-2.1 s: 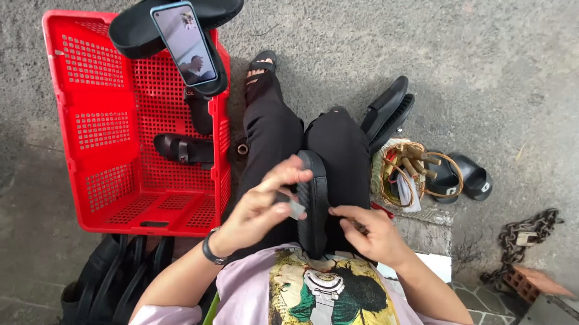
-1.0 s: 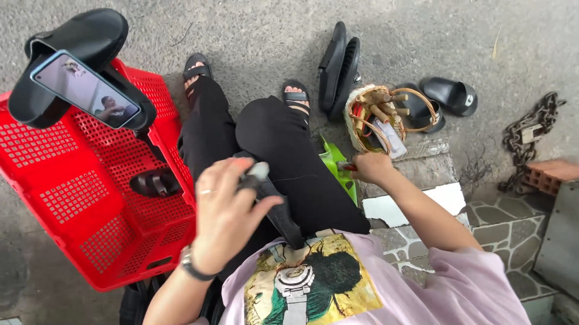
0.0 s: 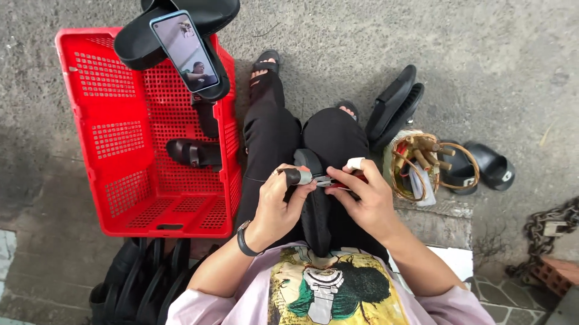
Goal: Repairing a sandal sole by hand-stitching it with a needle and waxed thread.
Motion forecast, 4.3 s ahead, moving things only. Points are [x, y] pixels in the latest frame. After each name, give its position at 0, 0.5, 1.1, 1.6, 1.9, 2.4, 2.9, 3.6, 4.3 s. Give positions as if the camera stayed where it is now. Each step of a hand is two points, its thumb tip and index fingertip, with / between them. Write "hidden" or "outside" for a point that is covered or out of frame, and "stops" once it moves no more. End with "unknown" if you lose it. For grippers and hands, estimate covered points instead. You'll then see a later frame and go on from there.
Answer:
small red-handled pliers: [333, 182] [335, 184] [315, 187] [394, 155] [453, 195] [395, 214] [452, 195] [403, 186] [441, 188]
stitching awl with dark wooden handle: hidden hidden hidden hidden [468, 223] [403, 233] hidden hidden hidden
thin black thread: [259, 181] [278, 192] [300, 205] hidden hidden hidden hidden hidden hidden
left hand: [312, 183]/[310, 182] [300, 178]/[301, 180] [299, 206]/[278, 208] [271, 206]/[258, 178] [274, 190]/[273, 171] [399, 251]/[383, 187] [362, 205]/[373, 182] [289, 150]/[289, 143] [294, 152]/[293, 154]
right hand: [326, 187]/[328, 171] [330, 188]/[330, 174] [332, 177]/[325, 176] [389, 167]/[391, 141] [455, 200]/[451, 188] [387, 227]/[392, 207] [449, 204]/[456, 195] [406, 193]/[403, 183] [444, 188]/[443, 187]

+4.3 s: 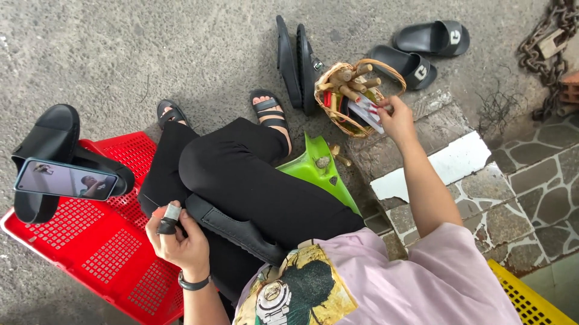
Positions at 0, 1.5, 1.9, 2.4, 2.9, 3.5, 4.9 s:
small red-handled pliers: [380, 109] hidden [360, 96] hidden hidden hidden hidden
awl with light wooden handle: [345, 161] [345, 161] [345, 161] [369, 163] [366, 169] [198, 272] [221, 248]
clear plastic cup with yellow wax: [336, 151] [336, 151] [336, 151] [347, 160] [271, 156] [192, 238] [203, 235]
left hand: [178, 209]/[177, 212] [177, 207]/[177, 205] [169, 214]/[138, 215] [164, 222]/[145, 221] [205, 268]/[151, 203] [224, 241]/[160, 186] [203, 243]/[178, 194]
right hand: [381, 109]/[380, 108] [347, 99]/[335, 85] [353, 163]/[355, 156] [365, 166]/[365, 159] [392, 174]/[375, 150] [174, 271]/[188, 251] [197, 245]/[212, 227]

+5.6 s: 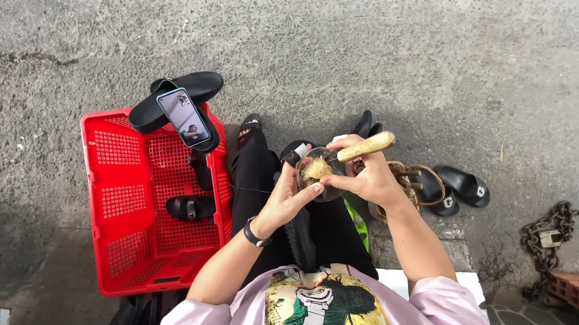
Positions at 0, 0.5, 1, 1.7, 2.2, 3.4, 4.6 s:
awl with light wooden handle: [365, 147] [361, 156] [362, 160] [313, 123] [287, 171] [253, 204] [283, 207]
clear plastic cup with yellow wax: [320, 172] [318, 177] [318, 181] [306, 163] [307, 169] [302, 178] [302, 178]
left hand: [319, 185]/[307, 147] [313, 186]/[306, 147] [317, 195]/[311, 149] [304, 178]/[284, 139] [319, 183]/[293, 140] [311, 193]/[294, 150] [307, 194]/[290, 147]
right hand: [322, 182]/[329, 148] [318, 176]/[318, 151] [317, 176]/[319, 153] [309, 187]/[330, 142] [311, 183]/[317, 147] [304, 192]/[308, 164] [308, 188]/[310, 143]

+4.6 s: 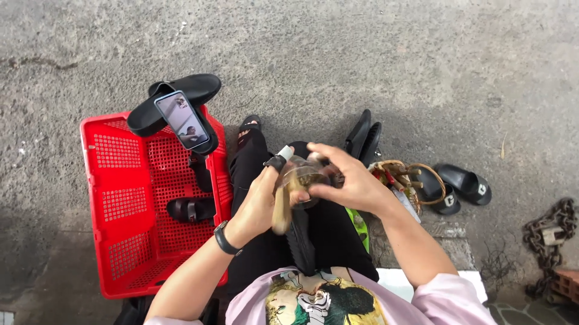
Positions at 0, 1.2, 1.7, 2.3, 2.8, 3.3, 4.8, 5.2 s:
awl with light wooden handle: [281, 209] [280, 158] [254, 109] [268, 103] [258, 113] [264, 109] [271, 112] [274, 111]
clear plastic cup with yellow wax: [300, 181] [298, 157] [293, 128] [305, 113] [297, 126] [298, 123] [295, 127] [298, 128]
stitching awl with dark wooden handle: [329, 179] [373, 177] [361, 218] [356, 218] [359, 217] stops
left hand: [306, 196]/[288, 150] [305, 164]/[287, 140] [292, 118]/[284, 104] [301, 108]/[293, 101] [293, 121]/[287, 108] [295, 117]/[294, 111] [292, 120]/[282, 106] [298, 123]/[288, 106]
right hand: [306, 190]/[308, 145] [359, 188]/[371, 160] [360, 222]/[359, 214] [352, 221]/[360, 219] [356, 221]/[358, 214] [355, 223]/[362, 223] [356, 231]/[359, 220] [356, 228]/[357, 216]

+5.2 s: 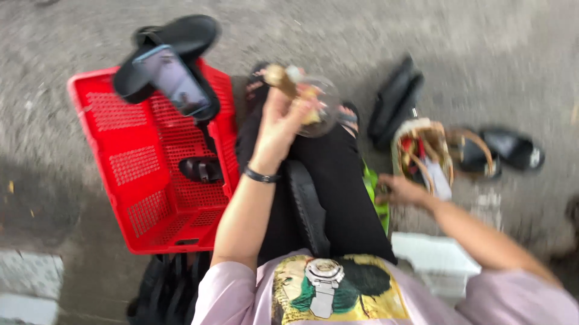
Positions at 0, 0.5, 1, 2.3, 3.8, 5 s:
awl with light wooden handle: [282, 82] [268, 82] [270, 84] [254, 88] [347, 116] [332, 136]
clear plastic cup with yellow wax: [314, 106] [313, 105] [320, 101] [309, 104] [297, 113] [292, 116]
stitching awl with dark wooden handle: [384, 190] [411, 204] [404, 209] [403, 213] [355, 158] hidden
left hand: [314, 100]/[302, 72] [308, 95]/[302, 78] [312, 92]/[311, 84] [302, 96]/[297, 74] [294, 102]/[286, 75] [317, 121]/[284, 82]
right hand: [376, 203]/[379, 189] [379, 194]/[382, 189] [377, 194]/[379, 193] [374, 189]/[387, 198] [349, 120]/[345, 107] [326, 135]/[330, 124]

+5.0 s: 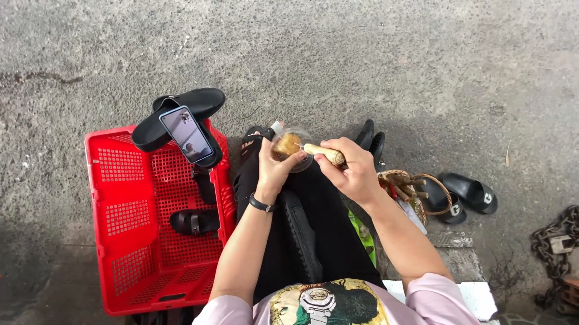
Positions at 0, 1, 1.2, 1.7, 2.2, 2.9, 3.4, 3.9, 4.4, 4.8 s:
black slide sandal: [301, 235] [301, 235] [301, 235] [301, 235] [301, 235] [290, 232] [303, 254] [307, 227] stops
awl with light wooden handle: [323, 153] [429, 187] [465, 260] [372, 252] hidden hidden hidden hidden hidden hidden
clear plastic cup with yellow wax: [290, 148] [390, 176] [438, 237] [365, 248] [385, 263] hidden hidden hidden hidden hidden
stitching awl with dark wooden handle: hidden hidden hidden hidden [407, 286] [312, 233] [334, 271] [329, 272] [328, 291] [326, 291]
left hand: [309, 153]/[282, 127] [279, 146]/[267, 124] [281, 144]/[272, 127] [255, 191]/[249, 177] [283, 255]/[278, 245] [306, 289]/[276, 239] [298, 289]/[282, 239] [310, 278]/[294, 243] [318, 301]/[295, 245] [316, 293]/[296, 245]
right hand: [319, 154]/[321, 144] [394, 178]/[398, 159] [450, 247]/[455, 237] [367, 255]/[372, 247] [402, 259]/[400, 255] [290, 237]/[293, 200] [326, 276]/[315, 259] [316, 269]/[312, 238] [337, 300]/[320, 280] [335, 292]/[314, 276]

